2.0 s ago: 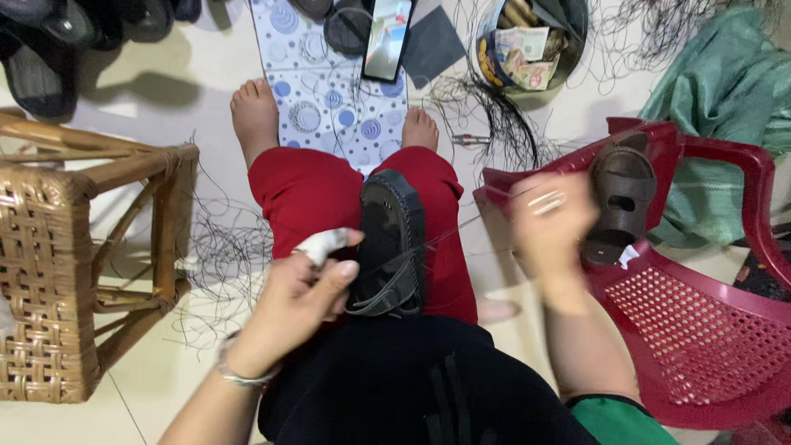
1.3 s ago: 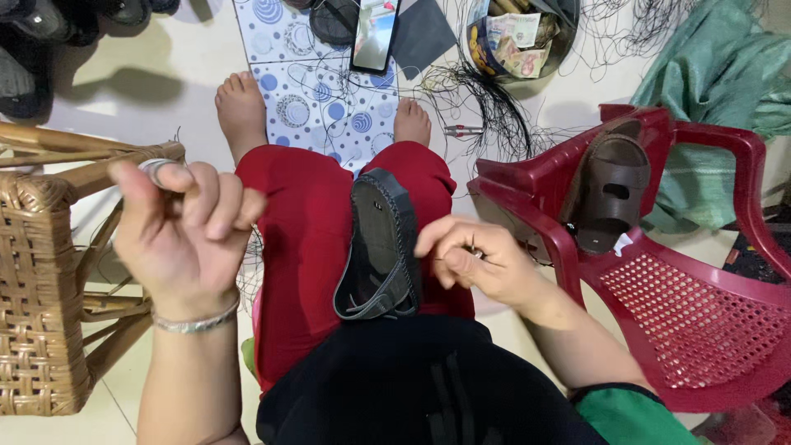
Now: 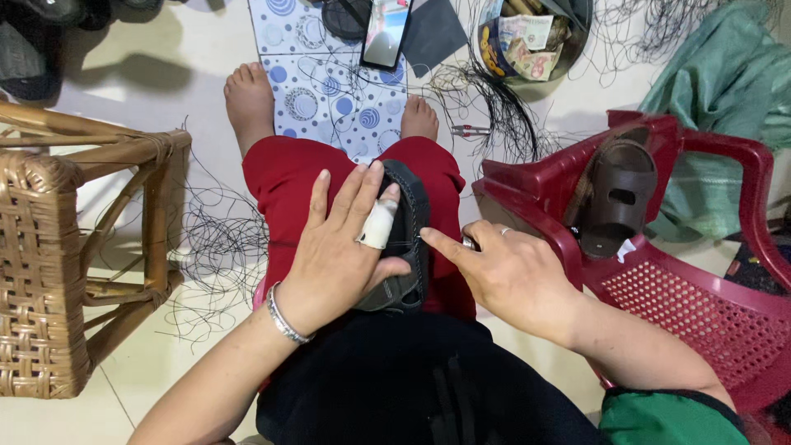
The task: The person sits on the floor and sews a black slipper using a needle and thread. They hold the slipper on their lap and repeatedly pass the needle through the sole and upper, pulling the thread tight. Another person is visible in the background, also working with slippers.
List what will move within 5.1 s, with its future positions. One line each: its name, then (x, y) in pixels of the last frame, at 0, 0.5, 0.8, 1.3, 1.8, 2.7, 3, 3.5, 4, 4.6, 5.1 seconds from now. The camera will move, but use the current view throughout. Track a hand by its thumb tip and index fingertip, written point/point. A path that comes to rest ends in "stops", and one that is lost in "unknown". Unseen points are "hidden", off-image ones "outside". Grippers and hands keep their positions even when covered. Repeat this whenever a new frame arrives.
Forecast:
wooden-handled sewing awl: (468, 242) (417, 236) (426, 236) hidden hidden hidden hidden hidden (492, 260) (481, 249) (474, 242)
left hand: (417, 271)/(394, 185) (412, 264)/(392, 191) (398, 279)/(394, 282) (404, 256)/(405, 234) (393, 237)/(369, 252) (357, 289)/(346, 272) (330, 282)/(350, 286) (123, 119)/(175, 137) (435, 282)/(425, 269) (342, 199)/(330, 157) (427, 222)/(418, 164)
right hand: (464, 253)/(426, 232) (422, 246)/(424, 230) (435, 245)/(417, 214) (460, 250)/(426, 228) (465, 228)/(462, 252) (629, 150)/(619, 154) (638, 154)/(665, 132) (472, 243)/(456, 270) (465, 263)/(455, 254) (467, 261)/(438, 244) (466, 255)/(440, 237)

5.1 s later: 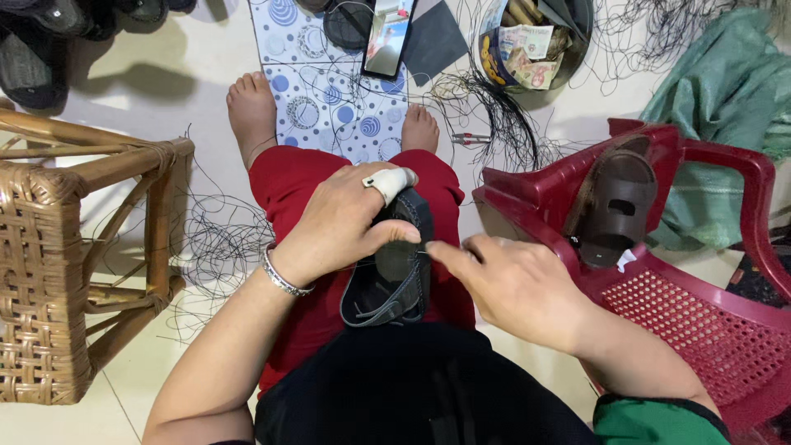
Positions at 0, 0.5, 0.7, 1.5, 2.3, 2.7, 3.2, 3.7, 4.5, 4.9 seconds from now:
black sandal with stitched sole: (392, 260) (392, 255) (400, 254) (402, 247) (404, 244) (427, 251) (421, 245) (416, 239) (403, 244) (402, 250)
small black slipper: hidden outside outside outside outside outside outside outside (222, 102) (226, 126)
left hand: (421, 236)/(412, 177) (392, 211)/(372, 146) (251, 79)/(183, 18) outside (34, 24)/(4, 9) outside (77, 14)/outside (236, 0)/outside (219, 155)/(193, 145) (199, 123)/(189, 128)
right hand: (460, 269)/(434, 250) (484, 241)/(475, 219) (505, 247)/(516, 215) (439, 234)/(461, 191) (437, 229)/(458, 188) (478, 214)/(484, 193) (462, 233)/(475, 199) (453, 231)/(470, 193) (436, 235)/(463, 188) (436, 240)/(469, 191)

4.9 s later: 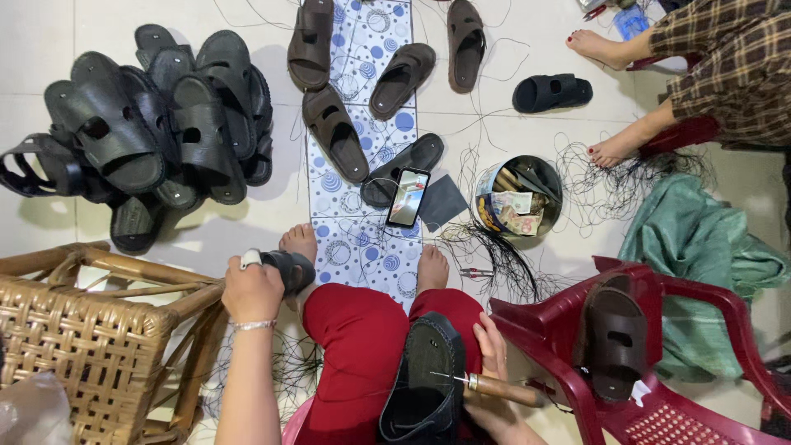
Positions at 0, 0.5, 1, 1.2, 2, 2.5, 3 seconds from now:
left hand: (265, 268)/(256, 272) (282, 277)/(276, 279) (279, 282)/(261, 269) stops

